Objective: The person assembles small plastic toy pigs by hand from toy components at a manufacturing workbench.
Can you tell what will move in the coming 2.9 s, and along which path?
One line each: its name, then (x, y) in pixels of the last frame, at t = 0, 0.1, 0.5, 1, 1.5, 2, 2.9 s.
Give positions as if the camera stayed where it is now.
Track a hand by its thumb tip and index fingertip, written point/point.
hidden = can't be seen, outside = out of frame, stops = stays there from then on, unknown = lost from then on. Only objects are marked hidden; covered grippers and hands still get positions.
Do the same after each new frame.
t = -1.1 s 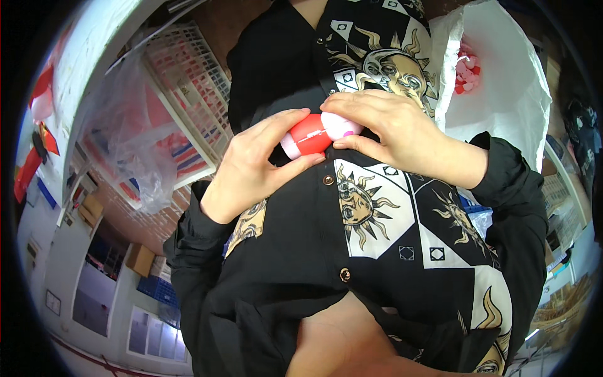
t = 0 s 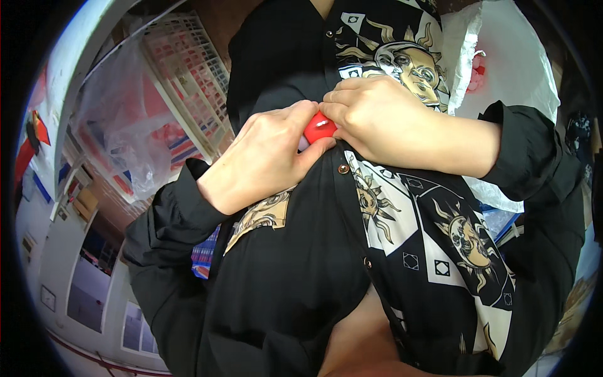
pink and red toy pig: (325, 125) (324, 123) (308, 80) (329, 57) (331, 59) (335, 59) (319, 98)
left hand: (324, 143)/(321, 110) (324, 142)/(322, 109) (301, 106)/(290, 73) (343, 89)/(334, 59) (351, 98)/(336, 60) (353, 103)/(337, 62) (303, 111)/(282, 51)
right hand: (347, 128)/(336, 113) (347, 127)/(332, 107) (347, 49)/(323, 28) (335, 12)/(312, 17) (335, 14)/(314, 13) (337, 41)/(319, 20) (320, 103)/(305, 67)

